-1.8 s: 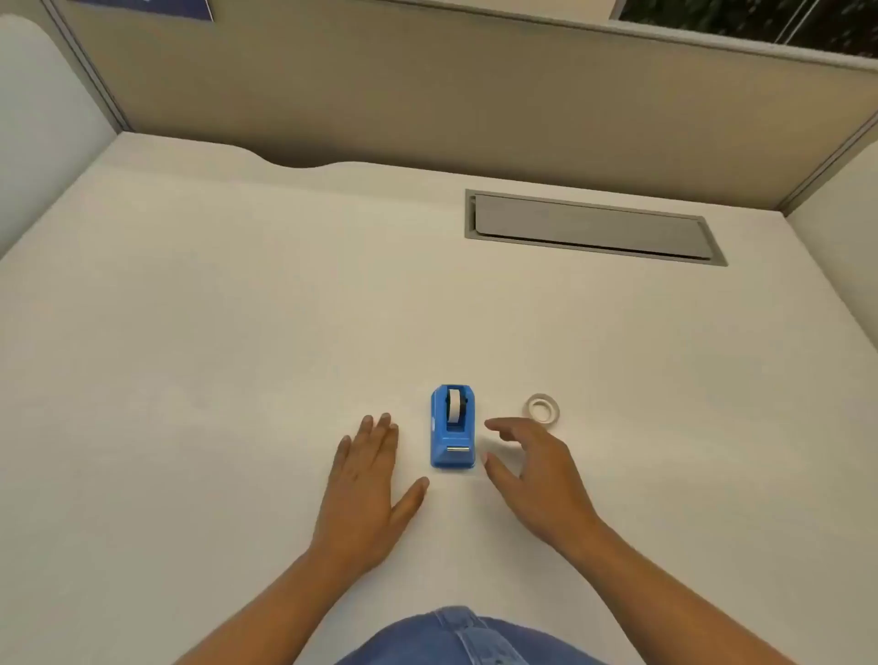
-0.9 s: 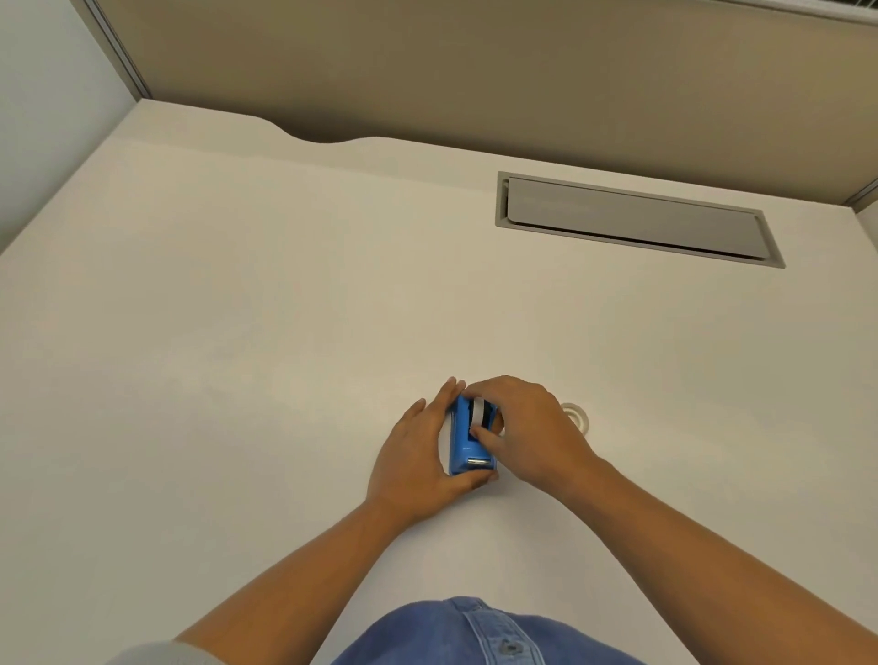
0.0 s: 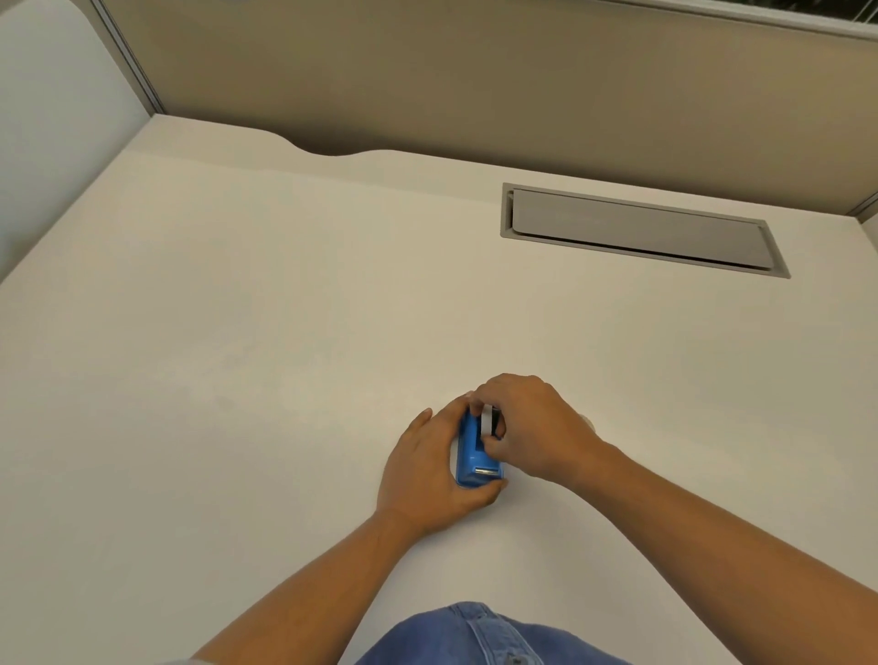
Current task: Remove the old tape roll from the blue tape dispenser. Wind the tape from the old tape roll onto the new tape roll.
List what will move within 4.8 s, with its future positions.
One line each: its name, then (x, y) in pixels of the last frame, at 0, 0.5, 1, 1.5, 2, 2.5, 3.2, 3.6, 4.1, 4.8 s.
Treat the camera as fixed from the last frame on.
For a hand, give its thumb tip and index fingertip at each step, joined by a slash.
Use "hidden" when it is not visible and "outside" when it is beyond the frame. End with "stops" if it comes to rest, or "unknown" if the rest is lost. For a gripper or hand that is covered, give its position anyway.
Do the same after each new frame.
small white tape roll: (487, 421) (487, 419) (473, 401) (520, 468) (518, 544) (546, 572) (554, 560) (570, 496) (545, 458) (542, 458)
black plastic spindle: (491, 422) (490, 421) (476, 403) (519, 467) (522, 536) (541, 555) (534, 540) (519, 516) (514, 498) (496, 473)
left hand: (504, 473)/(477, 399) (508, 472)/(474, 396) (511, 474)/(481, 412) (522, 519)/(492, 424) (525, 558)/(519, 515) (507, 554)/(518, 527) (538, 561)/(541, 521) (519, 526)/(518, 491) (514, 503)/(518, 482) (492, 475)/(495, 457)
right hand: (490, 435)/(473, 415) (491, 435)/(473, 414) (473, 414)/(463, 402) (515, 489)/(506, 468) (506, 586)/(507, 502) (523, 605)/(545, 530) (534, 589)/(551, 529) (550, 513)/(576, 474) (535, 465)/(536, 419) (558, 463)/(565, 411)

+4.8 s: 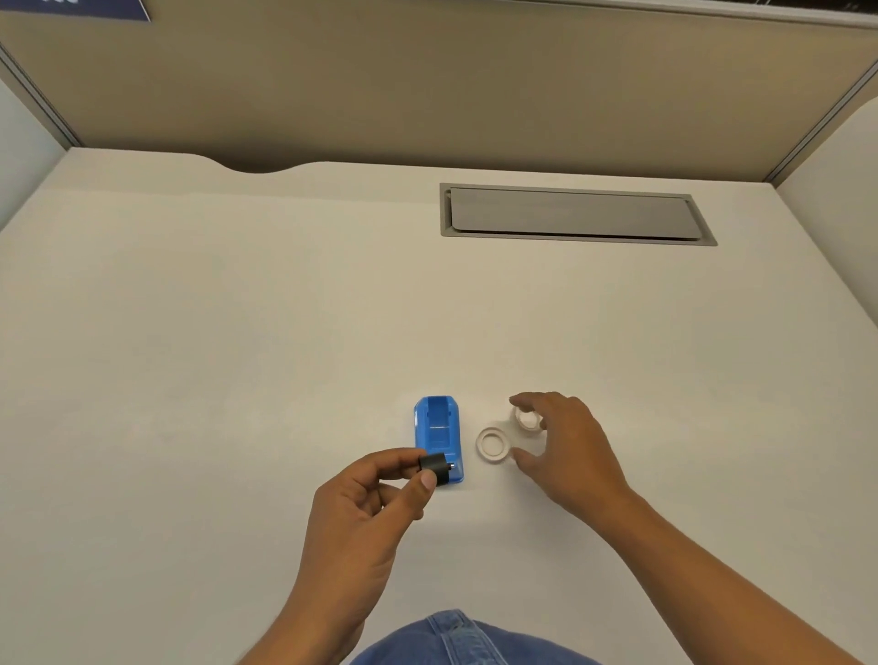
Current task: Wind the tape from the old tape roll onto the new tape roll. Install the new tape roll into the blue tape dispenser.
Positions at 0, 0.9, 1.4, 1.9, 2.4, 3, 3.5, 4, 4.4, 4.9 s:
larger translucent tape roll: (528, 418) (536, 417) (516, 504) (481, 534) (466, 540) (454, 537) (449, 506) (445, 454) (437, 424) (437, 414)
black plastic spindle: (435, 469) (436, 486) (443, 509) (456, 524) (463, 534) (458, 532) (459, 502) (449, 453) (439, 424) (438, 416)
left hand: (431, 471)/(433, 453) (431, 488)/(435, 470) (438, 520)/(425, 501) (460, 538)/(441, 515) (459, 545)/(458, 520) (448, 525)/(453, 521) (450, 498)/(449, 495) (431, 453)/(439, 443) (425, 423)/(432, 417) (426, 414)/(428, 408)
right hand: (512, 451)/(513, 399) (526, 434)/(532, 398) (509, 522)/(520, 470) (476, 572)/(482, 496) (465, 570)/(465, 499) (469, 587)/(479, 525) (475, 503)/(470, 495) (464, 450)/(456, 444) (457, 422)/(447, 419) (457, 415)/(449, 408)

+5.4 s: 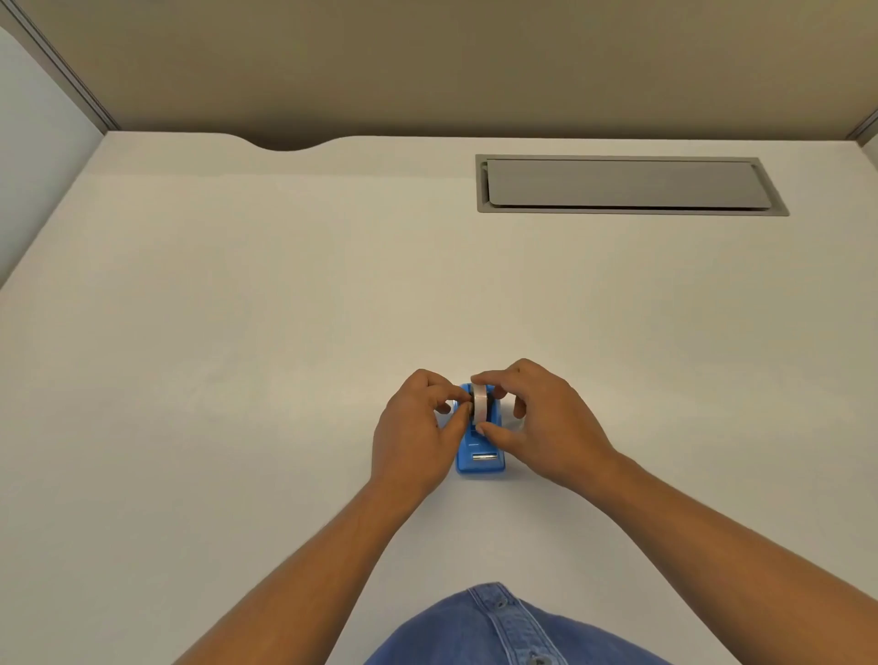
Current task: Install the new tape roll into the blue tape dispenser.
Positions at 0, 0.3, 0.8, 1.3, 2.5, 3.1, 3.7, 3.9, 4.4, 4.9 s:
left hand: (466, 400)/(465, 392) (466, 428)/(453, 380) (488, 464)/(460, 382) (492, 464)/(460, 383) (478, 383)/(471, 387) (474, 376)/(473, 381) (495, 440)/(473, 356) (486, 479)/(468, 355) (487, 470)/(463, 360) (489, 486)/(467, 367)
right hand: (477, 425)/(472, 375) (477, 418)/(470, 375) (477, 420)/(472, 377) (479, 427)/(472, 382) (481, 420)/(487, 418) (489, 413)/(473, 377) (490, 395)/(485, 396) (491, 402)/(486, 405) (495, 452)/(487, 455) (486, 501)/(489, 491)

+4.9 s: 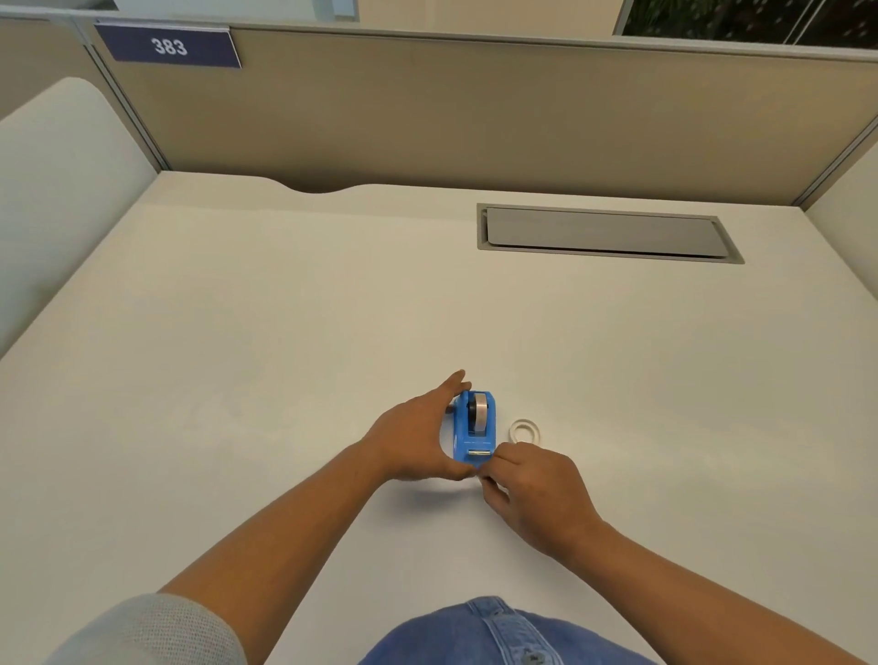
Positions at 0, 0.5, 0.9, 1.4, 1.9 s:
right hand: (479, 487)/(482, 478) (489, 473)/(486, 466) (485, 463)/(489, 455) (478, 456)/(499, 468) (476, 459)/(502, 460)

